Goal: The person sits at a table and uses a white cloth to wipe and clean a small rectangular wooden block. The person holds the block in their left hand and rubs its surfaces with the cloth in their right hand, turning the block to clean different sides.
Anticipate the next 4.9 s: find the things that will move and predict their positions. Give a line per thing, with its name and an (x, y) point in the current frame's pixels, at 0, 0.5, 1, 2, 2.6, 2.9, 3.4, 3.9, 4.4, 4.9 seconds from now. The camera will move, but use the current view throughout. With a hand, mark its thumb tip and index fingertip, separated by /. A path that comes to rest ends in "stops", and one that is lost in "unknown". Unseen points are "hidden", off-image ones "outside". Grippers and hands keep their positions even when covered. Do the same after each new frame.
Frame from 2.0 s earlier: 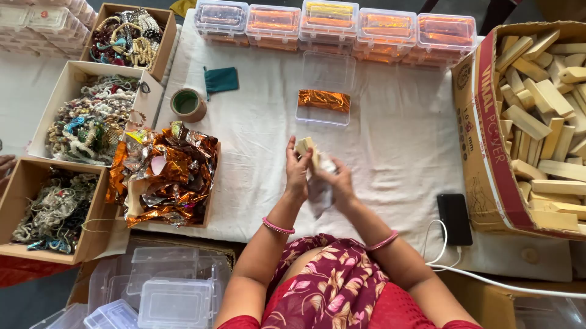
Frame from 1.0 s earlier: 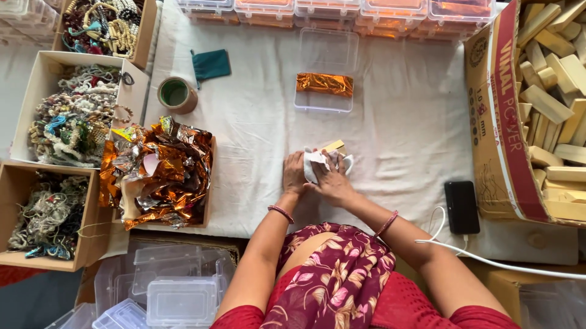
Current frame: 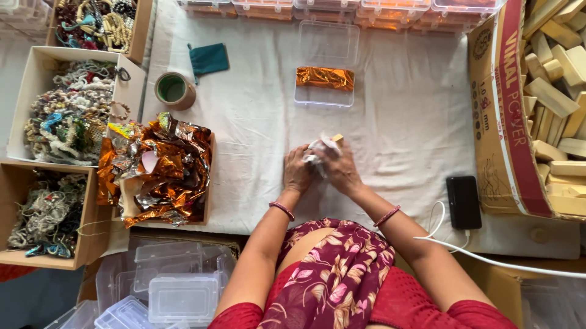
pair of pale wooden blocks: (335, 140) (327, 144) (325, 149) (321, 160) (324, 154) (325, 152) (327, 148) (336, 148) (334, 159) (323, 147)
white cloth: (321, 151) (336, 153) (342, 143) (339, 141) (331, 150) (336, 144) (347, 144) (343, 146) (358, 123) (340, 138)
left hand: (316, 165)/(315, 150) (317, 163)/(317, 145) (326, 172)/(318, 156) (321, 170)/(316, 143) (318, 173)/(315, 142) (316, 168)/(314, 141) (325, 159)/(320, 142) (331, 147)/(331, 137) (330, 139)/(339, 140) (348, 152)/(344, 132)
right hand: (321, 162)/(314, 150) (336, 164)/(330, 153) (340, 149)/(336, 140) (336, 155)/(332, 146) (324, 169)/(316, 164) (332, 154)/(331, 144) (347, 147)/(344, 137) (349, 128)/(345, 132) (349, 128)/(357, 106) (346, 122)/(339, 120)

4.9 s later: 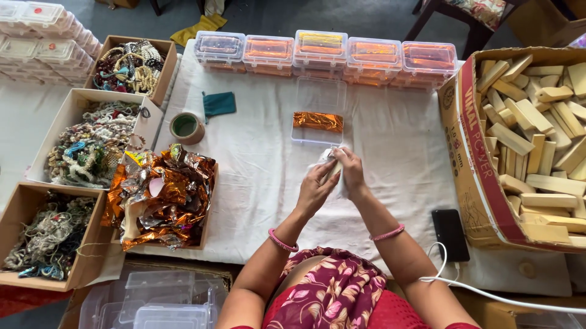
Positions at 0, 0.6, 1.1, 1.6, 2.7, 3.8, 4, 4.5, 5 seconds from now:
pair of pale wooden blocks: (317, 174) (304, 158) (321, 184) (304, 164) (322, 157) (319, 187) (320, 176) (312, 195) (311, 194)
white cloth: (331, 164) (316, 175) (331, 152) (319, 183) (344, 169) (337, 167) (323, 181) (331, 174) (320, 180)
left hand: (339, 174)/(334, 159) (303, 160)/(296, 148) (317, 168)/(323, 162) (298, 162)/(294, 154) (304, 163)/(300, 150) (313, 179)/(322, 181) (309, 178)/(315, 182) (301, 178)/(315, 186) (294, 171)/(318, 181)
right hand: (336, 151)/(331, 150) (315, 180)/(316, 165) (316, 160)/(323, 141) (312, 186)/(317, 167) (340, 161)/(348, 152) (326, 185)/(325, 169) (319, 196)/(314, 184) (322, 194)/(315, 180) (307, 208)/(307, 186)

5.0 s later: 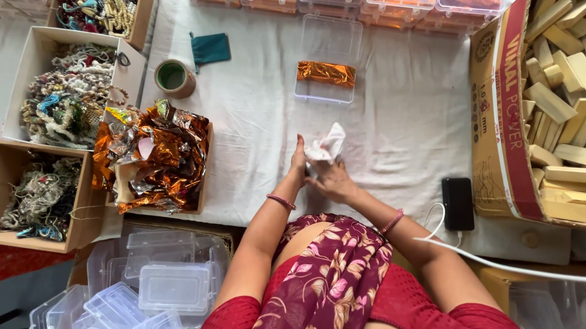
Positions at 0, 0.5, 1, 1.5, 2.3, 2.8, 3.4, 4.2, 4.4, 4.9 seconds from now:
white cloth: (326, 146) (336, 139) (341, 144) (340, 135) (328, 147) (341, 141) (335, 148) (339, 139) (323, 145) (331, 136)
left hand: (297, 134)/(323, 145) (299, 134)/(319, 148) (301, 132)/(323, 146) (317, 142)/(325, 150) (317, 146)/(327, 148) (320, 167)/(311, 136) (306, 160)/(305, 135) (312, 171)/(297, 140) (305, 166)/(293, 138) (311, 167)/(304, 138)
right hand: (310, 177)/(311, 152) (313, 163)/(318, 142) (342, 140)/(338, 128) (333, 153)/(326, 141) (330, 148)/(330, 134) (334, 155)/(333, 142) (320, 165)/(318, 145) (329, 157)/(322, 147) (322, 164)/(311, 158) (322, 160)/(317, 154)

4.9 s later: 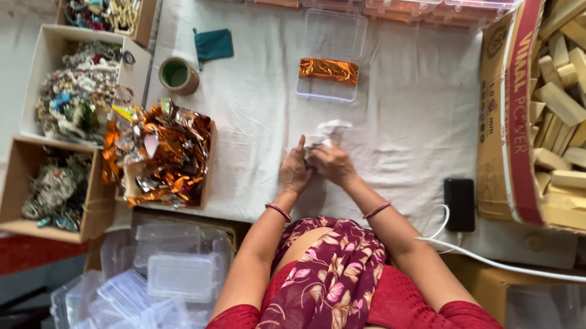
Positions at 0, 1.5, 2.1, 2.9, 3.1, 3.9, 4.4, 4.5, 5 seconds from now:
pair of pale wooden blocks: hidden (314, 152) (321, 133) (329, 165) (328, 160) (323, 156) (317, 162) stops
white cloth: (327, 135) (343, 147) (313, 160) (335, 138) (347, 133) (333, 128) (321, 139) (309, 144) (330, 148)
left hand: (309, 164)/(301, 136) (315, 164)/(302, 130) (311, 132)/(318, 121) (329, 140)/(338, 137) (325, 138)/(334, 136) (321, 142)/(330, 137) (312, 134)/(317, 123) (299, 136)/(313, 126) (317, 144)/(314, 141)
right hand: (317, 159)/(313, 152) (326, 152)/(327, 140) (319, 145)/(329, 125) (348, 127)/(351, 115) (359, 136)/(360, 112) (328, 133)/(333, 121) (337, 136)/(324, 119) (332, 140)/(327, 119) (327, 141)/(323, 136)

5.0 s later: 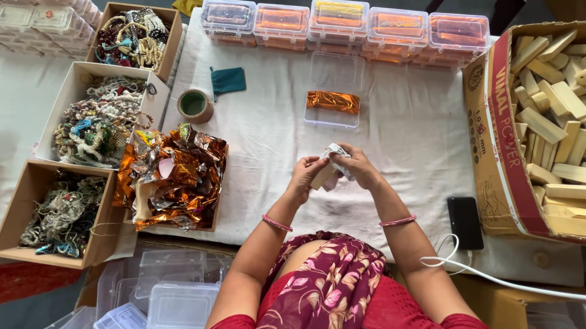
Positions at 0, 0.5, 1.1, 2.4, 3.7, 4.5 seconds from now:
pair of pale wooden blocks: (323, 175) (309, 161) (326, 181) (333, 178) (334, 182) hidden
left hand: (323, 159)/(320, 158) (293, 145)/(302, 147) (334, 162)/(338, 150) (339, 158)/(342, 150) (333, 166)/(340, 170) (310, 155)/(328, 149)
right hand: (334, 153)/(329, 151) (318, 182)/(322, 169) (328, 157)/(331, 140) (347, 141)/(334, 139) (339, 152)/(341, 153) (309, 184)/(309, 160)

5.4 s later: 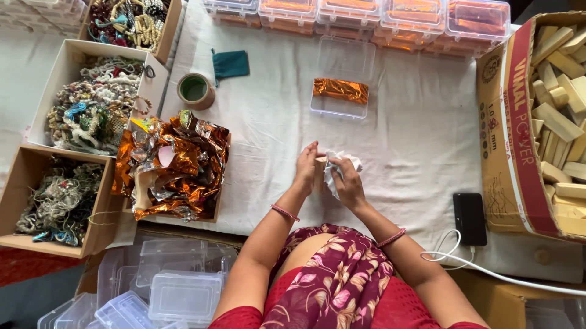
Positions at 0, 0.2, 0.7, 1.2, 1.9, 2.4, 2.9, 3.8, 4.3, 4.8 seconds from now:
pair of pale wooden blocks: (320, 172) (329, 168) (328, 164) (323, 164) (328, 155) (324, 158) (320, 160) hidden hidden (311, 150)
white cloth: (340, 169) (350, 160) (351, 166) (352, 158) (357, 156) (329, 155) (340, 140) (334, 149) (338, 145) (359, 154)
left hand: (315, 147)/(318, 143) (335, 169)/(324, 144) (329, 175)/(323, 152) (318, 164)/(314, 159) (324, 147)/(325, 139) (314, 153)/(325, 153) (313, 146)/(323, 150) (311, 146)/(325, 152) (323, 162)/(317, 136) (303, 139)/(301, 134)
right hand: (333, 170)/(331, 160) (348, 158)/(348, 149) (323, 182)/(333, 169) (337, 169)/(338, 161) (353, 169)/(347, 156) (317, 174)/(320, 162) (332, 153)/(332, 149) (318, 174)/(318, 158) (328, 163)/(331, 154) (367, 149)/(383, 133)

